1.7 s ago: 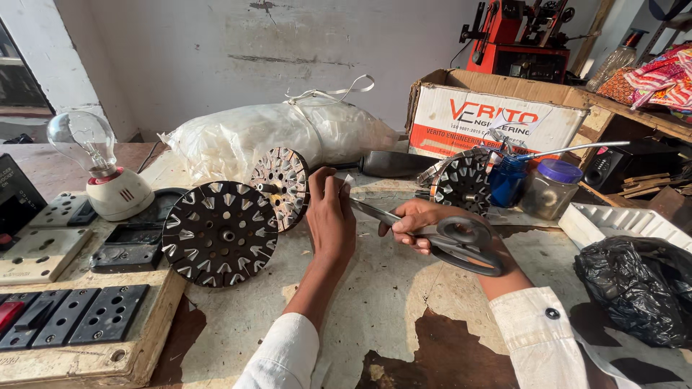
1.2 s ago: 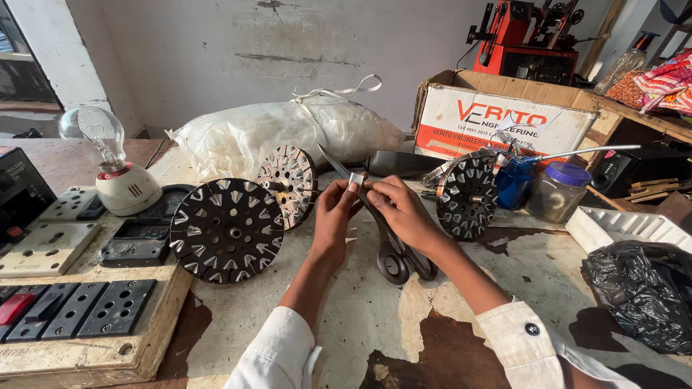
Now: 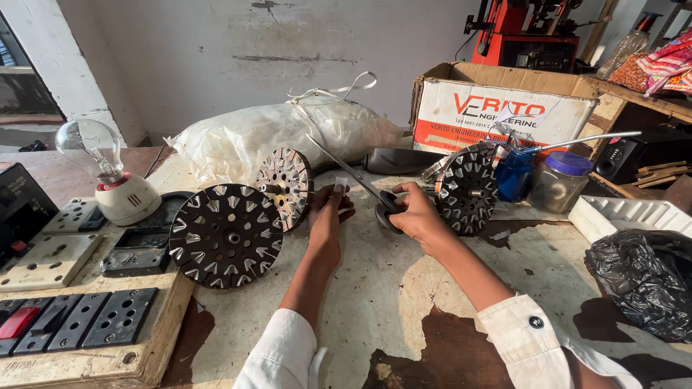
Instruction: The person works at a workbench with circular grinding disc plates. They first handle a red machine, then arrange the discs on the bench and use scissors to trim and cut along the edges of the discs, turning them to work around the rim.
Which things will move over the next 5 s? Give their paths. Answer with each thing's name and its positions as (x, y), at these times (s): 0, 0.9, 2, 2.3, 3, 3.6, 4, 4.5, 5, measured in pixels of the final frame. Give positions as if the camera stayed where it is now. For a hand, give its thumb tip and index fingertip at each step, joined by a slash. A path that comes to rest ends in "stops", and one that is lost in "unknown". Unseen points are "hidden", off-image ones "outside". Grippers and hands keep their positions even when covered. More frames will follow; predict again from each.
large scissors with grey-black handles: (370, 190) (389, 176) (363, 209) (369, 222) (370, 218) (362, 215) (348, 218) (364, 209) (366, 212)
left hand: (342, 174)/(350, 176) (343, 183)/(340, 173) (341, 187)/(335, 172) (332, 188)/(331, 178) (331, 176)/(334, 173) (333, 175)/(330, 167) (327, 177)/(332, 171) (326, 175)/(319, 167) (331, 177)/(325, 166)
right hand: (384, 218)/(391, 187) (401, 177)/(369, 190) (398, 201)/(357, 235) (401, 208)/(369, 250) (402, 206)/(370, 244) (385, 206)/(366, 242) (359, 229)/(355, 245) (388, 206)/(367, 226) (401, 206)/(369, 235)

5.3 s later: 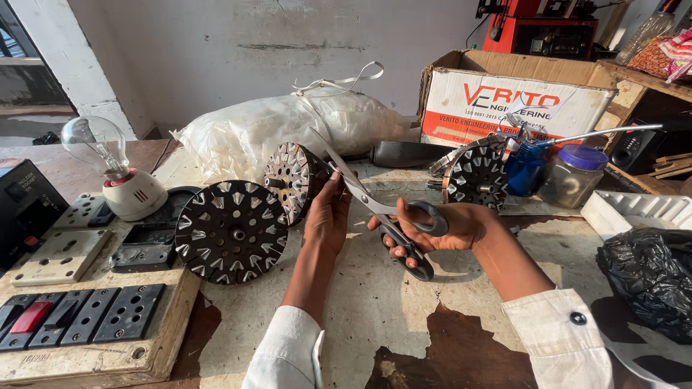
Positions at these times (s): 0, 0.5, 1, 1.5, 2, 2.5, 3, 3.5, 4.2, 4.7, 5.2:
left hand: (337, 163)/(341, 157) (331, 165)/(326, 156) (328, 164)/(322, 156) (329, 163)/(323, 155) (332, 166)/(327, 156) (336, 167)/(334, 158) (332, 165)/(333, 158) (334, 164)/(332, 163) (331, 162)/(331, 162) (336, 164)/(333, 155) (337, 160)/(334, 157)
right hand: (404, 206)/(372, 228) (387, 208)/(371, 228) (388, 202)/(371, 226) (393, 219)/(378, 222) (398, 222)/(379, 225) (411, 198)/(380, 227) (400, 202)/(375, 230) (398, 205)/(373, 231) (397, 208)/(372, 225) (400, 202)/(373, 221) (401, 199)/(370, 224)

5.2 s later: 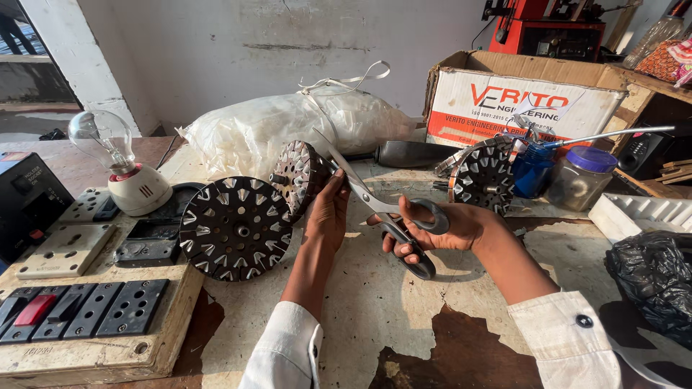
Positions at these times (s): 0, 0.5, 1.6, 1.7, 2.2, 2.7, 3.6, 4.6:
right hand: (406, 198)/(374, 224) (393, 206)/(373, 225) (397, 214)/(378, 219) (396, 214)/(378, 219) (399, 218)/(376, 220) (399, 218)/(378, 220) (392, 206)/(376, 222) (392, 200)/(377, 222)

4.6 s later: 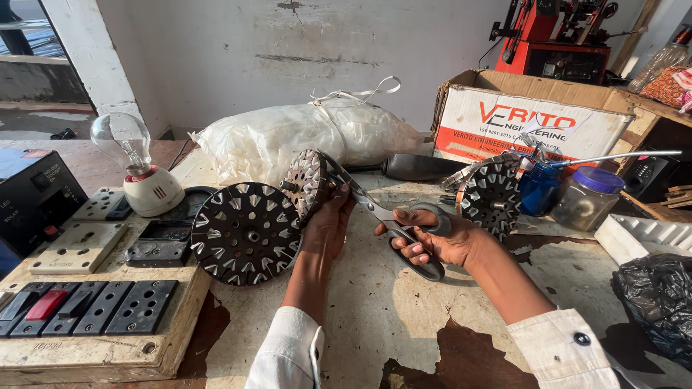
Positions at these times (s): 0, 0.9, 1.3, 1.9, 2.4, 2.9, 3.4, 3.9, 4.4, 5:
right hand: (398, 213)/(382, 234) (406, 207)/(378, 233) (401, 214)/(380, 233) (398, 218)/(379, 233) (397, 217)/(379, 231) (400, 219)/(380, 230) (403, 217)/(383, 231) (402, 230)/(382, 229) (405, 232)/(386, 230) (404, 236)/(385, 231)

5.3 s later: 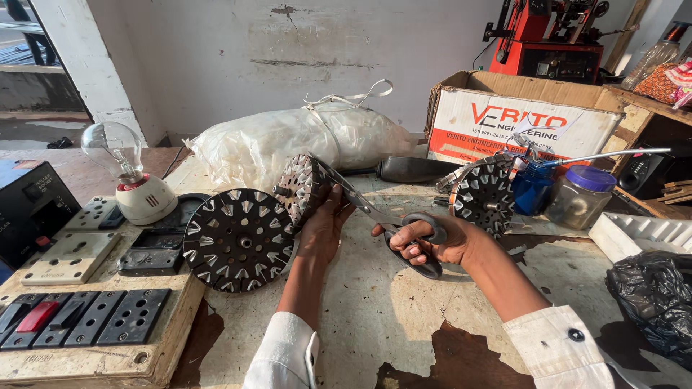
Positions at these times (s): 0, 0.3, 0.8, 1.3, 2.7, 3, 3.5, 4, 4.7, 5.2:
large scissors with grey-black handles: (374, 213) (374, 214) (373, 211) (381, 206) (403, 181) (402, 182) (393, 185) (371, 224) (389, 217) (384, 218)
left hand: (341, 178)/(342, 172) (342, 179)/(342, 172) (341, 179)/(341, 173) (342, 179)/(342, 171) (355, 186)/(351, 177) (355, 186)/(351, 187) (352, 189)/(357, 176) (341, 191)/(339, 170) (334, 180)/(339, 169) (340, 179)/(338, 173)
right hand: (398, 239)/(379, 234) (397, 241)/(379, 235) (397, 239)/(379, 233) (419, 205)/(381, 227) (406, 191)/(396, 198) (406, 190)/(396, 198) (405, 191)/(385, 202) (423, 201)/(361, 252) (440, 198)/(389, 245) (432, 202)/(386, 246)

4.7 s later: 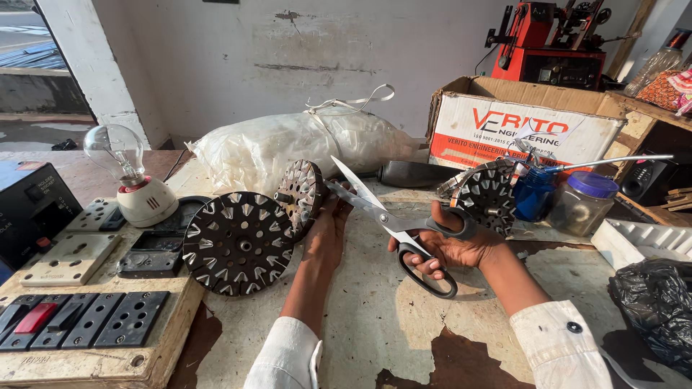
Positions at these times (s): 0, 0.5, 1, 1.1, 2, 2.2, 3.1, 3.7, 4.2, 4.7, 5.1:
right hand: (440, 203)/(389, 250) (433, 207)/(386, 250) (428, 208)/(384, 246) (428, 209)/(385, 246) (436, 213)/(390, 239) (435, 214)/(390, 239) (436, 217)/(392, 238) (425, 219)/(391, 240) (418, 222)/(387, 237) (415, 233)/(388, 234) (414, 237)/(388, 236)

